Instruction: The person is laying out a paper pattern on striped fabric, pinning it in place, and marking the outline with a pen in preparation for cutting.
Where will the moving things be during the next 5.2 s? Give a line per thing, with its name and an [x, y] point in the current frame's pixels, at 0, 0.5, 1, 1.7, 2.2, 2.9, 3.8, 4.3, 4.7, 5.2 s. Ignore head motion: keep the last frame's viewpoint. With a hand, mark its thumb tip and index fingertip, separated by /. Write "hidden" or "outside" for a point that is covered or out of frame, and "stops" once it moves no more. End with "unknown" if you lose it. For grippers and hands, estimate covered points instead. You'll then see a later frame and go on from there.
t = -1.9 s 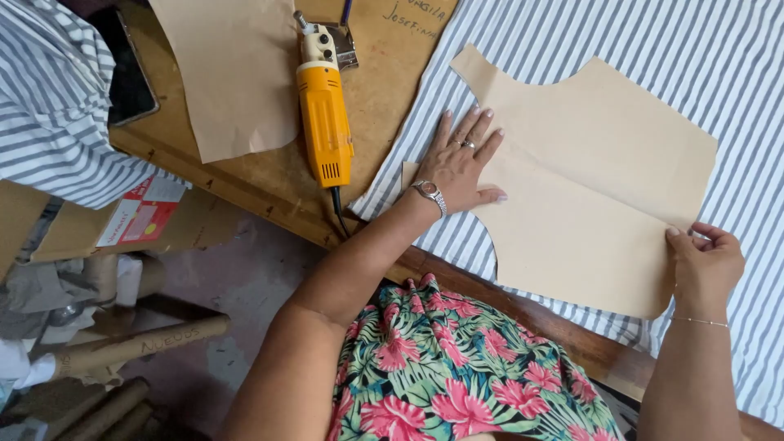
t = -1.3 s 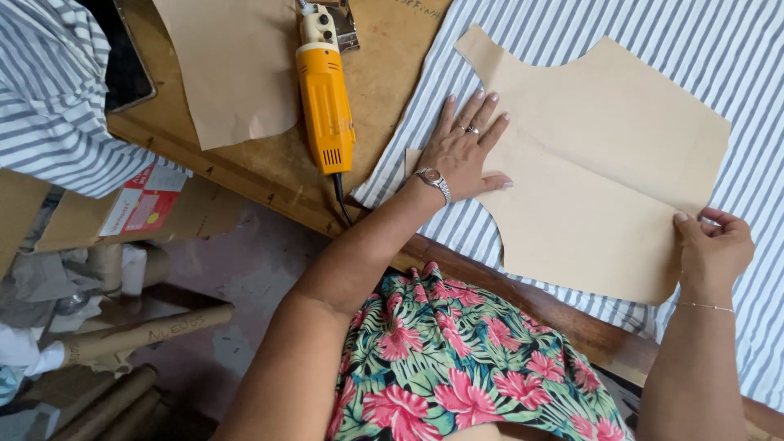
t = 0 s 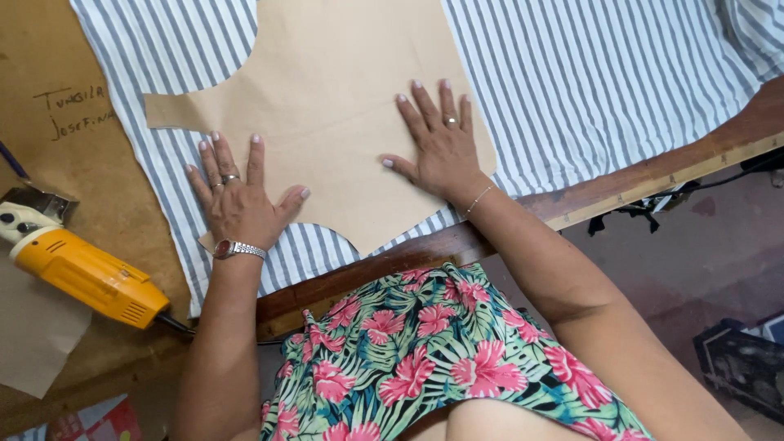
short blue pencil: [12, 159] [12, 159] [12, 159] [12, 159] [12, 159] [12, 159] [4, 161] [18, 128] [244, 121] [327, 150]
left hand: [304, 186]/[254, 135] [302, 193]/[253, 142] [295, 195]/[245, 147] [290, 196]/[243, 143] [298, 192]/[252, 142] [303, 203]/[254, 152] outside outside [325, 298]/[271, 274] [334, 240]/[290, 209]
right hand: [380, 162]/[398, 97] [434, 167]/[457, 115] [234, 185]/[208, 139] [311, 173]/[300, 108] [445, 164]/[470, 110] [487, 155]/[506, 99] outside/[32, 153] [55, 145]/[61, 144] [250, 129]/[242, 128] [331, 157]/[326, 152]

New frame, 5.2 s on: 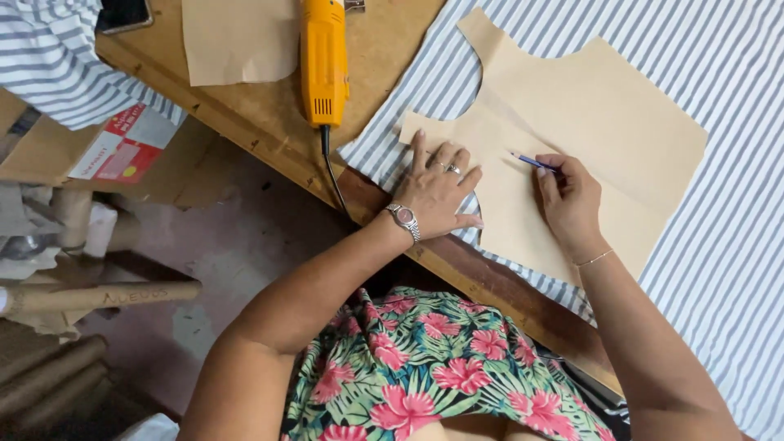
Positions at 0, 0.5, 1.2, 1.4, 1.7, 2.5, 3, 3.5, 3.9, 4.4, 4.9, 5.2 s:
short blue pencil: [535, 163] [461, 126] [420, 115] [426, 115] [446, 118] [478, 112] [492, 94] [481, 101] [481, 94] [500, 70] [491, 67] [488, 60]
left hand: [482, 219]/[476, 168] [463, 226]/[466, 169] [452, 222]/[450, 175] [453, 222]/[450, 177] [449, 223]/[457, 169] [449, 226]/[467, 161] [464, 183]/[470, 160] [489, 192]/[500, 137] [487, 192]/[500, 129] [497, 172]/[508, 109] [489, 196]/[507, 108] [487, 194]/[507, 105]
right hand: [542, 170]/[541, 163] [464, 130]/[473, 124] [433, 116]/[426, 109] [440, 115]/[428, 109] [464, 116]/[448, 112] [489, 102]/[484, 100] [501, 87]/[497, 83] [478, 93]/[479, 86] [486, 85]/[485, 79] [504, 60]/[504, 49] [500, 38]/[496, 48] [492, 34]/[490, 43]

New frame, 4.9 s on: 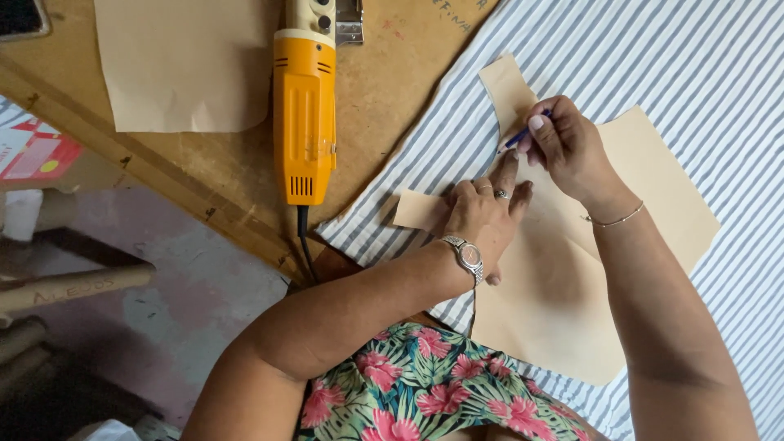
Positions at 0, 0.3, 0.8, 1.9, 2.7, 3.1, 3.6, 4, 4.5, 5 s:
short blue pencil: [517, 138] [515, 128] [513, 100] [571, 143] [559, 140] [506, 77] [511, 72] [530, 65] [542, 98] [545, 155]
left hand: [492, 283]/[526, 186] [492, 283]/[527, 185] [490, 285]/[523, 186] [492, 287]/[529, 185] [547, 189]/[539, 124] [551, 192]/[537, 134] [550, 190]/[537, 144] [548, 191]/[542, 133] [549, 194]/[528, 116] [552, 195]/[529, 119]
right hand: [535, 116]/[528, 122] [527, 107]/[521, 114] [517, 78]/[513, 88] [582, 147]/[596, 150] [579, 153]/[581, 141] [530, 81]/[525, 71] [542, 82]/[525, 68] [562, 77]/[553, 57] [560, 107]/[564, 94] [569, 163]/[579, 158]

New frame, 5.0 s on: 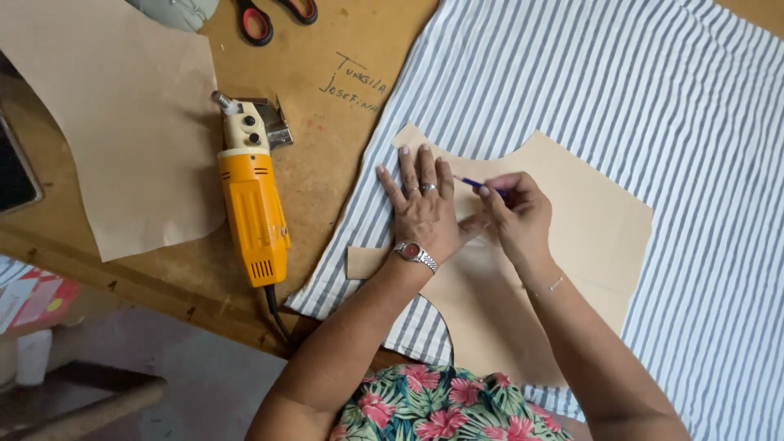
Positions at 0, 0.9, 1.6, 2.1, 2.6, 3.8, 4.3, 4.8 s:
short blue pencil: [475, 185] [398, 193] [385, 108] [375, 46] stops
round grey-green pincushion: [178, 11] [178, 11] outside outside [711, 290] [680, 299] stops
straight sewing pin: hidden hidden hidden hidden hidden hidden [477, 162] [427, 147]
left hand: [480, 219]/[440, 162] [331, 287]/[316, 271] [59, 363]/[52, 354] [63, 364]/[76, 354] [278, 389]/[281, 374] [424, 279]/[419, 275] [433, 181]/[439, 180] [409, 165]/[404, 164]
right hand: [483, 189]/[490, 183] [391, 246]/[394, 236] outside [263, 5]/outside [690, 295]/[772, 286] [692, 301]/[686, 296] [488, 166]/[490, 164] [439, 148]/[442, 137]

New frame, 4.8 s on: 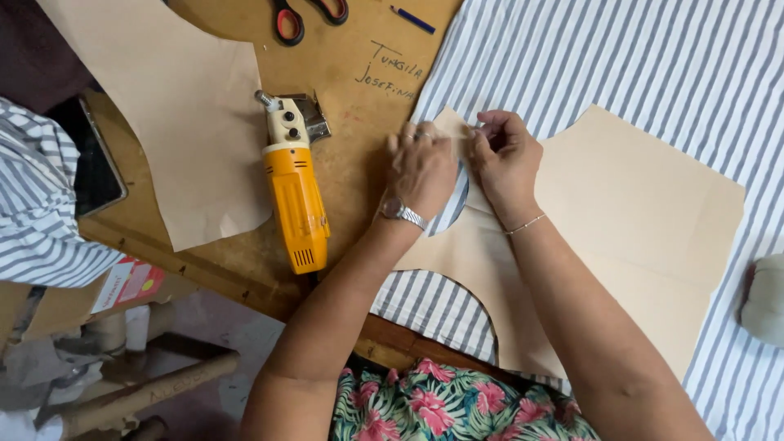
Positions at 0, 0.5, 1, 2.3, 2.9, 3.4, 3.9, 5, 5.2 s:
straight sewing pin: hidden hidden hidden hidden hidden outside [674, 287] [427, 272] [429, 272]
left hand: [447, 152]/[441, 152] [438, 129]/[427, 118] [448, 128]/[436, 130] [424, 279]/[429, 272] [413, 288]/[414, 272] [413, 287]/[416, 273] [407, 262]/[410, 264] [420, 261]/[401, 267] [410, 262]/[400, 254]
right hand: [478, 133]/[481, 121] [470, 144]/[483, 137] [467, 137]/[485, 139] outside outside outside [695, 292]/[697, 294] [433, 265]/[439, 268] [435, 269]/[439, 267]

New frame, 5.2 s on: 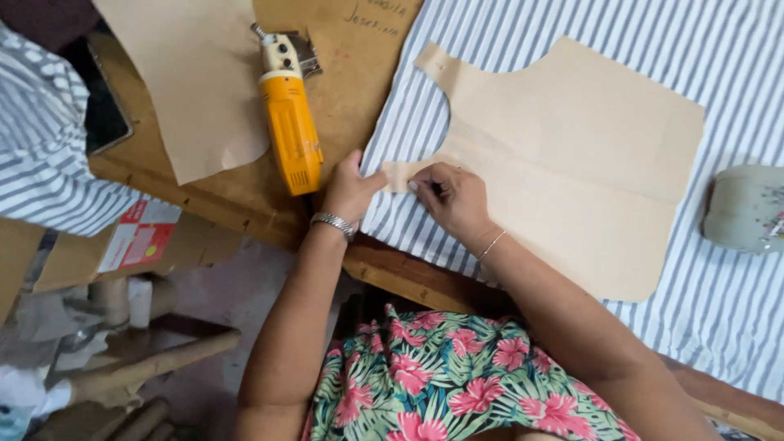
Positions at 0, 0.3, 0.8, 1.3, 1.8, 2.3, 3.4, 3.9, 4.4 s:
left hand: [390, 176]/[382, 173] [402, 178]/[394, 163] [416, 183]/[421, 152] [469, 234]/[464, 181] [510, 260]/[529, 212] [505, 285]/[510, 259] [544, 252]/[557, 241] [537, 282]/[560, 234] [602, 192]/[609, 137]
right hand: [414, 183]/[417, 181] [415, 183]/[417, 181] [442, 191]/[434, 173] [677, 259]/[679, 247] [781, 259]/outside [701, 288]/[706, 288] [553, 308]/[540, 292] [612, 275]/[616, 254] [609, 281]/[617, 255]

